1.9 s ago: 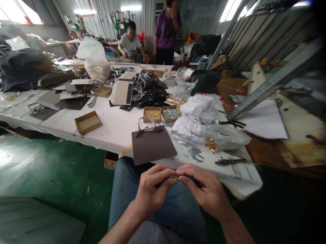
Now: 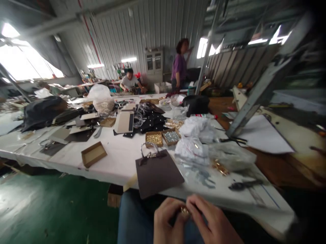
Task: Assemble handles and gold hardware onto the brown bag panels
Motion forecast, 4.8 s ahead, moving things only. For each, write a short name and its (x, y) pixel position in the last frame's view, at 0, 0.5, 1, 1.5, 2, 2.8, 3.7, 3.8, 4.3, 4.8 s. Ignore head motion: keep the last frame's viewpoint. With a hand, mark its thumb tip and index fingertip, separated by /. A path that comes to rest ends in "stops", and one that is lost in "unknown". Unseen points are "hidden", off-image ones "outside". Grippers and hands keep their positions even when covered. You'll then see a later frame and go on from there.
gold twist-lock clasp: hidden (185, 212) (185, 214) (189, 220) (189, 224) (187, 218) (185, 219) (183, 218) (177, 215) (176, 202)

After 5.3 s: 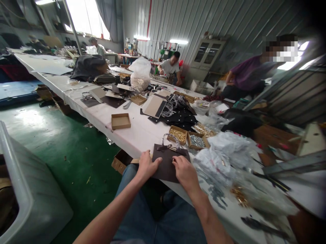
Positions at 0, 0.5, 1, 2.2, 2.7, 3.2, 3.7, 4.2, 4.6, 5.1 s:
gold twist-lock clasp: (174, 160) hidden hidden (180, 155) (181, 156) (179, 156) (177, 155) (176, 156) stops
brown bag panel with handle: (167, 165) (167, 164) (168, 163) (174, 171) stops
left hand: (161, 158)/(153, 152) (163, 154)/(160, 142) (164, 150)/(161, 149) (168, 148)/(168, 147) (170, 147)/(171, 148) (168, 148)/(170, 149) (166, 149)/(170, 150) (166, 150)/(167, 153) (164, 152)/(164, 154) (165, 153)/(163, 154)
right hand: (175, 162)/(172, 158) (176, 158)/(173, 157) (176, 160)/(174, 159) (182, 156)/(180, 153) (184, 158)/(181, 156) (181, 158)/(177, 159) (177, 159)/(174, 161) (175, 159)/(174, 163) (177, 160)/(171, 158) (177, 160)/(174, 161)

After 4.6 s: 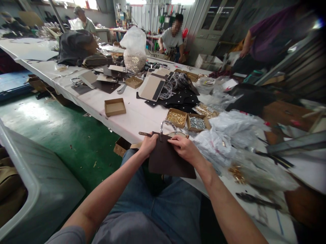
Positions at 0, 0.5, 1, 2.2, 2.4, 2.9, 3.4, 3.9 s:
gold twist-lock clasp: (170, 140) (169, 141) (169, 140) (177, 141) (177, 143) hidden hidden hidden
brown bag panel with handle: (170, 157) (169, 157) (169, 157) (175, 146) (173, 144) (171, 159) (169, 162) (167, 166)
left hand: (159, 136)/(159, 138) (159, 137)/(158, 138) (159, 137)/(158, 138) (172, 138)/(167, 137) (174, 147)/(169, 143) (168, 150)/(160, 146) (165, 152)/(156, 145) (162, 157)/(159, 152)
right hand: (173, 144)/(166, 142) (173, 144)/(170, 145) (172, 143)/(171, 146) (181, 142)/(184, 128) (181, 147)/(183, 139) (176, 152)/(176, 151) (177, 151)/(175, 153) (182, 156)/(178, 160)

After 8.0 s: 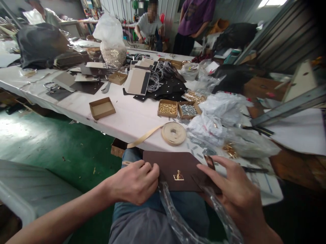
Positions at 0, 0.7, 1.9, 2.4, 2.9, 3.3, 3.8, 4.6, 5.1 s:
gold twist-lock clasp: (178, 177) (182, 184) hidden hidden hidden hidden hidden hidden hidden
brown bag panel with handle: (176, 172) (179, 184) (183, 169) (176, 143) (170, 145) (172, 145) (169, 146) stops
left hand: (156, 183)/(155, 178) (152, 184)/(160, 183) (173, 153)/(164, 154) (168, 127)/(160, 129) (163, 127)/(156, 127) (165, 129)/(156, 131) (164, 130)/(158, 128) stops

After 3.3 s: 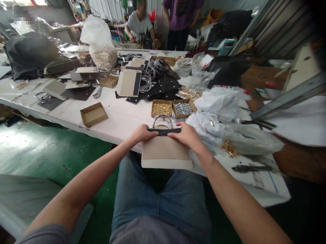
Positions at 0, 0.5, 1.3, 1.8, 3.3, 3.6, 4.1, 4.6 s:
small silver backing plate: hidden hidden hidden hidden (241, 123) (202, 126) (172, 132) (161, 133)
right hand: (169, 133)/(176, 125) (169, 134)/(173, 127) (178, 132)/(182, 126) (260, 144)/(248, 140) (249, 126)/(243, 125) (204, 125)/(201, 126) (174, 132)/(171, 132) (164, 133)/(161, 134)

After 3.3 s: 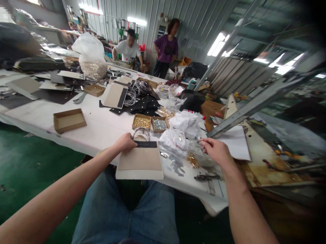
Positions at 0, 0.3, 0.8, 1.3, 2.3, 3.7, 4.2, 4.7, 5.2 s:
small silver backing plate: (199, 140) (172, 140) (149, 143) (139, 145) stops
black pliers: (206, 177) (206, 177) (206, 177) (206, 177) (206, 177) (206, 177) (202, 178) (198, 149) (148, 134)
right hand: (203, 142)/(200, 142) (172, 138)/(172, 140) (150, 143)/(148, 143) (142, 144)/(139, 145) (142, 144)/(138, 146) (145, 145)/(142, 144) (202, 181)/(199, 174) (196, 151)/(197, 147) (143, 125)/(148, 135)

